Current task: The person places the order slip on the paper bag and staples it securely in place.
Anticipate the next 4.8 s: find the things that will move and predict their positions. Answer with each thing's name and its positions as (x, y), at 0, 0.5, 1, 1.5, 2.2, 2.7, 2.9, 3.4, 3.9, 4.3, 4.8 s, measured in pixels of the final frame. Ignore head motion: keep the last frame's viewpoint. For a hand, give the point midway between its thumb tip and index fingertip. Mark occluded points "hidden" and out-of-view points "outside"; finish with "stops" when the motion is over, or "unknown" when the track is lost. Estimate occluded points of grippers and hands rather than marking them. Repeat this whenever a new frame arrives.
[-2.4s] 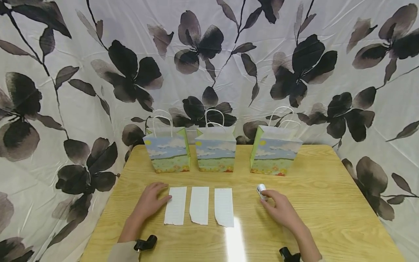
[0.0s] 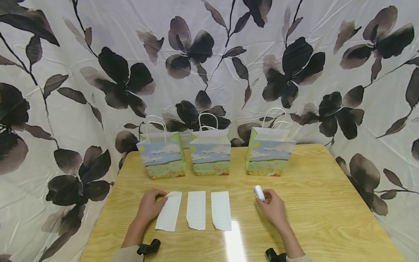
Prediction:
white paper order slip: (169, 211) (171, 207) (167, 203) (163, 196) (157, 164) (157, 155) (158, 158) (158, 159) (160, 156) stops
left hand: (162, 194) (159, 194) (152, 187) (146, 181) (141, 157) (142, 147) (142, 150) (144, 146) (145, 144) (147, 139) (147, 141)

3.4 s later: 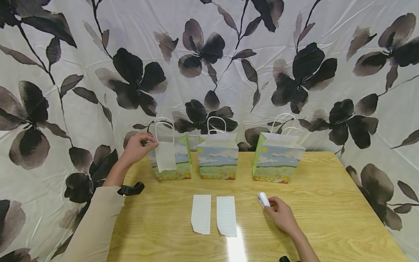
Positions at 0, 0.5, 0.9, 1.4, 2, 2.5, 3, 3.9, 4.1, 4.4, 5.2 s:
small white stapler: (264, 200) (263, 200) (260, 197) (260, 200) (263, 202) (263, 202) (262, 201) (263, 199) (262, 198) (258, 195) (239, 195)
right hand: (258, 202) (258, 201) (255, 199) (255, 201) (258, 204) (256, 202) (252, 200) (254, 198) (253, 197) (248, 193) (230, 191)

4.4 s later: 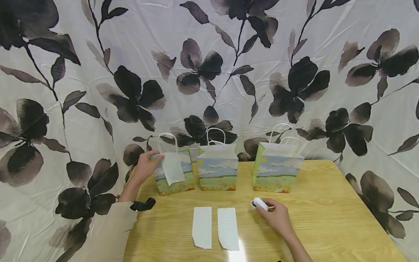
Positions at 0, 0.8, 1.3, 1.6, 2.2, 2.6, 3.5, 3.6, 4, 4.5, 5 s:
small white stapler: (260, 204) (241, 204) (223, 202) (216, 195) (195, 171) (178, 155) (168, 148) stops
right hand: (250, 203) (231, 200) (213, 195) (204, 193) (184, 171) (168, 158) (161, 150) (160, 150) (160, 152) stops

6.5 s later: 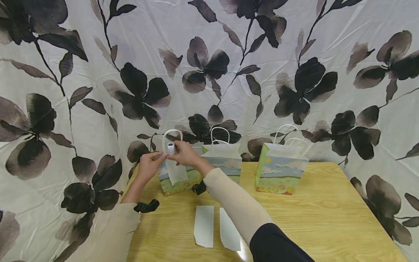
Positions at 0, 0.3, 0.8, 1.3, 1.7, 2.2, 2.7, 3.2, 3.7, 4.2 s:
small white stapler: (171, 149) (172, 149) (180, 135) (234, 138) (259, 162) (287, 188) (295, 200) (293, 209) (291, 214) (296, 212)
left hand: (162, 153) (162, 154) (162, 153) (160, 153) (160, 151) (160, 149) (146, 157) (157, 194) (169, 209) (174, 216)
right hand: (164, 154) (163, 152) (169, 139) (219, 137) (246, 159) (275, 180) (280, 193) (280, 203) (278, 210) (285, 209)

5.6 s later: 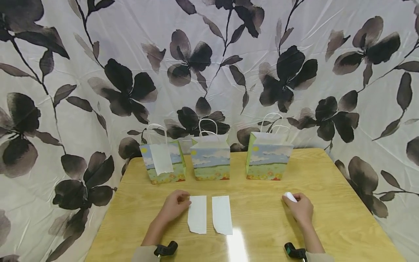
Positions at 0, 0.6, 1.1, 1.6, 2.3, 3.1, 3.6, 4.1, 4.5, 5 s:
white paper order slip: (198, 214) (198, 214) (198, 214) (195, 213) (193, 208) (197, 189) (194, 180) (199, 170) (200, 164) (202, 160)
left hand: (186, 198) (189, 200) (189, 197) (189, 200) (183, 193) (183, 181) (186, 171) (189, 161) (190, 158) (194, 153)
right hand: (280, 197) (279, 198) (280, 196) (281, 198) (279, 199) (281, 200) (282, 198) (285, 193) (262, 186) (238, 175)

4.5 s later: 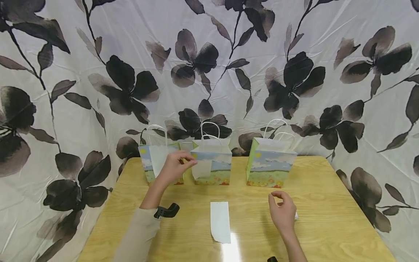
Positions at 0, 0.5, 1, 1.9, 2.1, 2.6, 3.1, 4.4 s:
white paper order slip: (202, 169) (204, 165) (206, 163) (209, 163) stops
left hand: (191, 162) (195, 157) (196, 154) stops
right hand: (263, 194) (240, 182) (228, 159) (220, 158) (218, 163) (216, 156) (210, 153) (210, 152)

